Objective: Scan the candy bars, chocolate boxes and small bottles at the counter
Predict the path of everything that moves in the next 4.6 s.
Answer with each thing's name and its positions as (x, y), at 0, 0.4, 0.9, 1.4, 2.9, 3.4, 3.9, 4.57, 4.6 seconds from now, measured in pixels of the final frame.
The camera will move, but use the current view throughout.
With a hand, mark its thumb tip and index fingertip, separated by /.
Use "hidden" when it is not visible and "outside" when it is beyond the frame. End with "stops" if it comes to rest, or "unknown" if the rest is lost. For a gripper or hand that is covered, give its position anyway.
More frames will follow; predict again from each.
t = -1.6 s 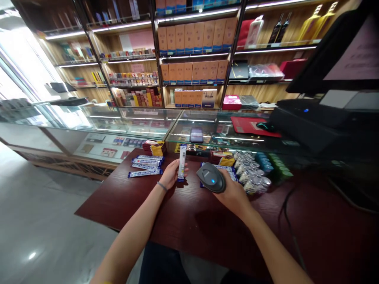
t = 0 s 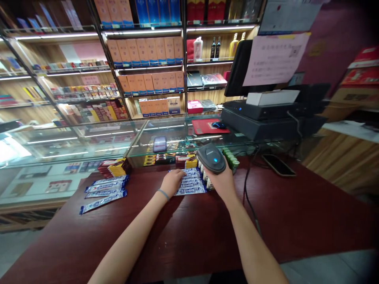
black handheld barcode scanner: (211, 158) (210, 159) (193, 170) (170, 189) (173, 189) (187, 173) (206, 160) stops
blue and white candy bar: (103, 202) (103, 202) (103, 202) (105, 199) (145, 178) (151, 177) (183, 173) stops
left hand: (181, 178)/(187, 176) (182, 177)/(186, 174) (137, 184)/(140, 178) (107, 201)/(108, 195) (147, 176)/(148, 175) (150, 178)/(152, 172) (178, 182)/(184, 176) (182, 182)/(189, 176) (183, 182)/(189, 176)
right hand: (204, 167)/(210, 161) (203, 167)/(209, 161) (188, 179)/(192, 168) (173, 197)/(172, 187) (176, 197)/(175, 183) (186, 182)/(190, 171) (201, 170)/(207, 159) stops

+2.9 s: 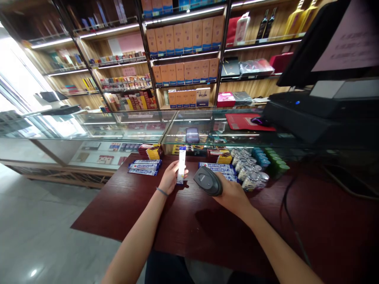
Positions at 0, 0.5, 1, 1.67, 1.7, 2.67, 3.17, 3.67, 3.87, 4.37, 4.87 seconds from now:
black handheld barcode scanner: (208, 181) (226, 168) (251, 158) (256, 158) (255, 157) (220, 176) (203, 184) (204, 184) (206, 183) (199, 188) (204, 182)
blue and white candy bar: (181, 165) (186, 164) (219, 167) (220, 167) (220, 167) hidden hidden hidden hidden hidden hidden
blue and white candy bar: hidden hidden hidden hidden hidden hidden (147, 167) (152, 168) (157, 165) (166, 170) (167, 168)
left hand: (182, 163)/(182, 163) (186, 166)/(186, 160) (211, 175)/(218, 170) (215, 176)/(223, 171) (215, 176)/(223, 171) (145, 169)/(148, 162) (144, 170)/(146, 167) (150, 170)/(152, 170) (153, 167)/(156, 167) (165, 168)/(168, 170) (165, 169)/(168, 169)
right hand: (211, 189)/(211, 176) (224, 177)/(229, 166) (244, 167)/(253, 156) (248, 166)/(256, 158) (247, 166)/(256, 159) unknown

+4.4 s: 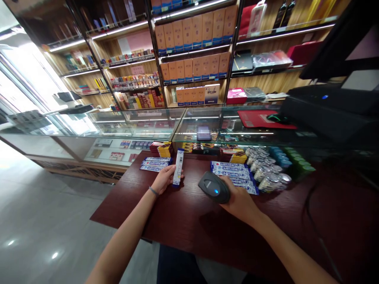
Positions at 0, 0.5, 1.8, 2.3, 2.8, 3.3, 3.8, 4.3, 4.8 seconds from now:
black handheld barcode scanner: (214, 188) (219, 182) (287, 158) (285, 158) (242, 169) (215, 186) (215, 188) (218, 185) (214, 189)
blue and white candy bar: (178, 168) (179, 166) (241, 186) (241, 185) hidden hidden hidden hidden hidden
blue and white candy bar: hidden hidden hidden hidden hidden hidden (159, 165) (172, 163) (180, 169)
left hand: (177, 166)/(179, 168) (178, 167)/(180, 167) (237, 185)/(236, 180) (233, 181)/(234, 176) (182, 168)/(185, 161) (156, 167)/(158, 161) (157, 168)/(158, 165) (170, 164)/(173, 165) (179, 169)/(181, 168)
right hand: (219, 196)/(217, 182) (222, 192)/(222, 179) (274, 167)/(286, 158) (272, 168)/(281, 158) (239, 178)/(243, 165) (220, 195)/(215, 180) (220, 195)/(215, 181) (222, 192)/(220, 181) (220, 197)/(216, 185)

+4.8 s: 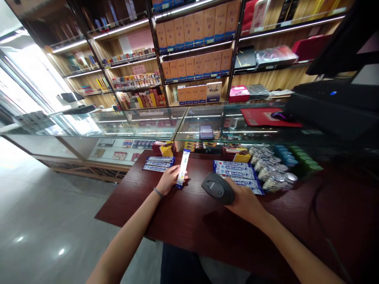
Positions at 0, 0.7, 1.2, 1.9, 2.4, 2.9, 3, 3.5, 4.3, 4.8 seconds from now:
black handheld barcode scanner: (218, 189) (253, 166) (285, 158) (285, 158) (270, 162) (226, 178) (222, 182) (220, 186) (218, 188) (231, 177)
blue and white candy bar: (183, 168) (192, 162) (239, 164) (240, 164) hidden hidden hidden hidden hidden hidden
blue and white candy bar: (155, 169) (155, 169) (155, 169) (155, 169) (155, 169) (155, 169) (155, 169) (165, 171) (185, 170) (192, 166)
left hand: (182, 168)/(184, 168) (192, 169)/(191, 161) (227, 167)/(232, 164) (230, 165)/(236, 163) (203, 161)/(208, 158) (160, 170)/(163, 164) (158, 171)/(161, 166) (163, 172)/(165, 170) (184, 170)/(186, 169) (188, 169)/(190, 165)
right hand: (224, 196)/(220, 185) (250, 176)/(255, 164) (274, 166)/(285, 156) (274, 166)/(285, 157) (261, 170)/(269, 156) (228, 186)/(225, 174) (226, 190)/(221, 178) (228, 193)/(220, 180) (224, 196)/(220, 184) (233, 186)/(234, 173)

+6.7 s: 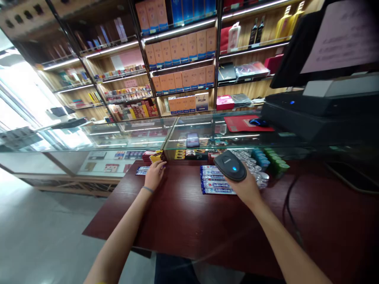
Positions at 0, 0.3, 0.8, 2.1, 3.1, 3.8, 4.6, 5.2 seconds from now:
black handheld barcode scanner: (230, 166) (211, 178) (206, 184) (203, 187) (255, 159) (253, 160) (228, 170) (205, 188)
blue and white candy bar: hidden hidden (154, 171) (171, 170) (224, 180) (225, 179) hidden hidden
left hand: (164, 168)/(167, 163) (152, 172)/(153, 165) (150, 173)/(153, 168) (170, 173)/(172, 170) (219, 183)/(224, 180) (220, 183)/(224, 179) (182, 172)/(185, 165) (149, 172)/(152, 165)
right hand: (225, 174)/(229, 164) (210, 185)/(212, 176) (208, 191)/(206, 181) (206, 195)/(205, 184) (247, 167)/(253, 159) (245, 168)/(252, 157) (224, 179)/(228, 167) (208, 194)/(205, 185)

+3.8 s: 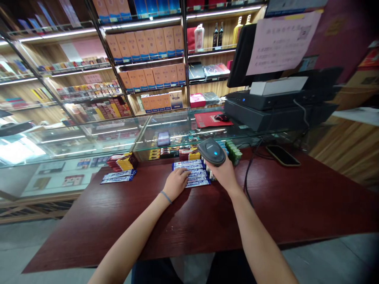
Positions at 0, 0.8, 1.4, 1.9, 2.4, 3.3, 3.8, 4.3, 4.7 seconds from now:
black handheld barcode scanner: (211, 152) (192, 165) (173, 185) (174, 184) (175, 183) (177, 179) (201, 157) (214, 152) (213, 152)
blue and white candy bar: hidden hidden hidden (125, 174) (142, 170) (141, 173) (166, 159) (191, 166) (191, 167)
left hand: (188, 178)/(193, 173) (152, 172)/(155, 165) (118, 178)/(120, 170) (118, 178)/(121, 174) (139, 172)/(143, 172) (140, 171)/(142, 172) (162, 168)/(163, 164) (189, 173)/(191, 170) (190, 174)/(191, 171)
right hand: (205, 160)/(211, 150) (189, 173)/(192, 162) (176, 190)/(173, 182) (175, 190)/(174, 182) (177, 189)/(175, 178) (180, 187)/(179, 176) (198, 167)/(201, 157) (207, 160)/(213, 152) (206, 160)/(213, 152)

